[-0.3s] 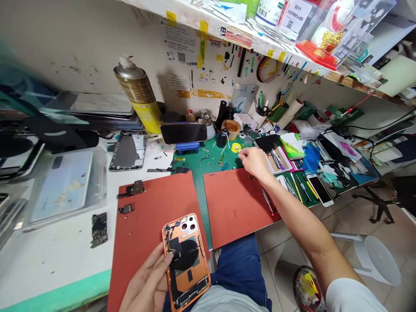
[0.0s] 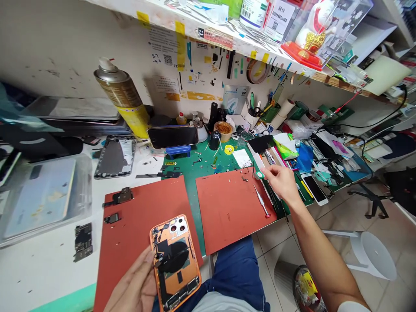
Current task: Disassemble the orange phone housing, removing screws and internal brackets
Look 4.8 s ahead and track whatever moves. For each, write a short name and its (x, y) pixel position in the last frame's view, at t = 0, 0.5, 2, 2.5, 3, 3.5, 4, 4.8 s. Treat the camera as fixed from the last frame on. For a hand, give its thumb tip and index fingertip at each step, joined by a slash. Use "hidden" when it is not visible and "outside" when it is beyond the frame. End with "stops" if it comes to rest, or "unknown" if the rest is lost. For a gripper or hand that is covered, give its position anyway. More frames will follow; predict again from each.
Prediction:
orange phone housing: (176, 263) (176, 259) hidden hidden hidden (191, 264) (193, 269) (191, 258)
small black bracket with flex connector: (245, 179) (245, 179) (247, 179) (246, 179) (247, 186) (218, 253) (203, 267) (202, 257)
right hand: (263, 167)/(263, 174) (246, 157)/(243, 160) (251, 181)/(247, 180) (250, 180)/(247, 182) (250, 184)/(246, 187) (230, 251)/(223, 261) (220, 266)/(213, 279) (210, 278)/(200, 273)

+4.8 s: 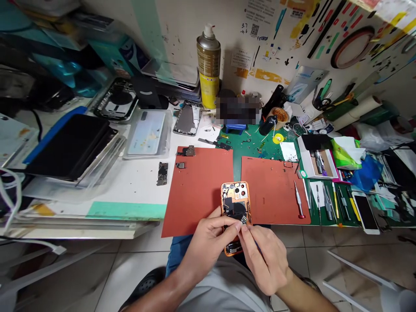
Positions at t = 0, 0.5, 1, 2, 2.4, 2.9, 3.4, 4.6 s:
orange phone housing: (236, 217) (238, 217) (233, 218) (224, 210) (224, 208) (226, 207) (227, 207) (221, 209)
small black bracket with flex connector: (244, 220) (249, 213) (243, 211) (234, 204) (233, 205) hidden hidden hidden
left hand: (244, 222)/(247, 229) (236, 217)/(244, 223) (222, 209)/(217, 196) (217, 202)/(218, 205) (207, 195)/(213, 190) (209, 193)/(215, 192) (210, 191)/(214, 196) (208, 188)/(209, 197)
right hand: (246, 239)/(241, 231) (257, 222)/(251, 215) (250, 210)/(247, 211) (238, 206)/(236, 214) (238, 209)/(233, 211) (240, 207)/(234, 208) (241, 205)/(236, 207) (221, 192)/(212, 193)

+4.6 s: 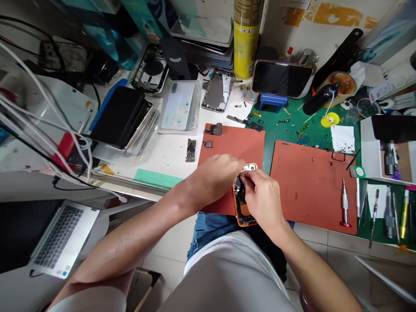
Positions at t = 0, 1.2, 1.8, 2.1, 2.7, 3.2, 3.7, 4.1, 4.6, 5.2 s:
left hand: (234, 171)/(234, 181) (234, 171)/(234, 179) (230, 170)/(234, 177) (231, 171)/(234, 177) (231, 169)/(234, 176) (230, 170)/(234, 175) (232, 169)/(234, 175) (231, 169)/(234, 175) (231, 169)/(234, 175) (222, 172)/(228, 166)
right hand: (246, 177)/(237, 177) (246, 181)/(236, 179) (247, 177)/(237, 180) (248, 176)/(238, 181) (247, 176)/(238, 182) (244, 176)/(236, 177) (246, 175)/(245, 176) (244, 173)/(249, 169) (243, 175)/(247, 171) (261, 191)/(263, 186)

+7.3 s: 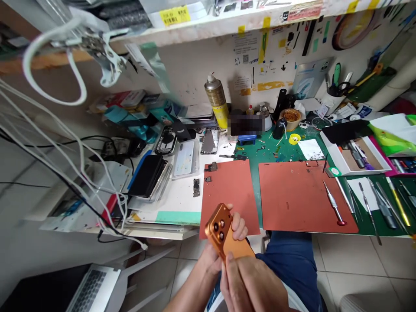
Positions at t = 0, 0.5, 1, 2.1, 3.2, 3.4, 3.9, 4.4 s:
orange phone housing: (230, 240) (223, 251) (232, 237) (252, 233) (251, 233) (251, 232) (250, 228) (251, 225)
left hand: (223, 214)/(233, 207) (208, 223)/(236, 208) (225, 211)/(239, 204) (244, 208)/(243, 209) (244, 208)/(242, 209) stops

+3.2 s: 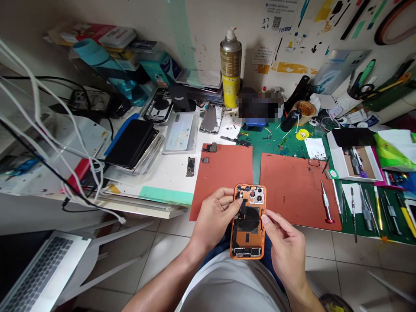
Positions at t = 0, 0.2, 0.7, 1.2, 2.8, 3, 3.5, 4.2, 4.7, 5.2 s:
orange phone housing: (248, 222) (248, 221) (247, 218) (249, 215) (269, 197) (270, 194) stops
right hand: (262, 219)/(261, 212) (263, 219)/(261, 212) (261, 214)/(265, 206) (254, 203)/(249, 205) (283, 195)/(280, 200) (282, 188)/(279, 194) (271, 180)/(270, 188) (284, 195)/(282, 196) (281, 201)/(279, 199) (283, 203)/(280, 200)

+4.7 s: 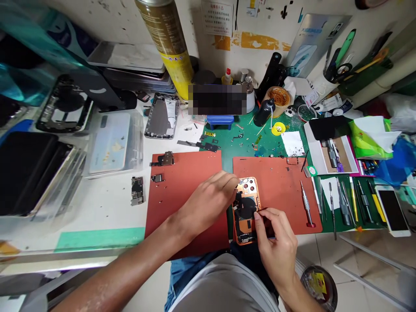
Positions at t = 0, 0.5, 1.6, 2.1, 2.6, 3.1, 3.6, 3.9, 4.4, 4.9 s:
orange phone housing: (246, 211) (246, 211) (249, 208) (249, 208) (249, 208) (249, 208) (251, 210) (250, 209) (255, 217) (267, 220)
thin black bent flex cable: (292, 161) (292, 161) (292, 161) (290, 160) (291, 162) (280, 201) (280, 201) (279, 204) (291, 223) (262, 231)
left hand: (237, 190)/(240, 191) (232, 193)/(238, 183) (199, 224)/(201, 219) unknown
right hand: (259, 218)/(257, 215) (262, 221)/(257, 217) (312, 189)/(303, 188) (293, 158)/(299, 156) (296, 158)/(299, 159) (291, 195)/(286, 200) (286, 200)/(284, 211) (285, 204)/(281, 211) (295, 221)/(287, 221) (266, 227)/(261, 227)

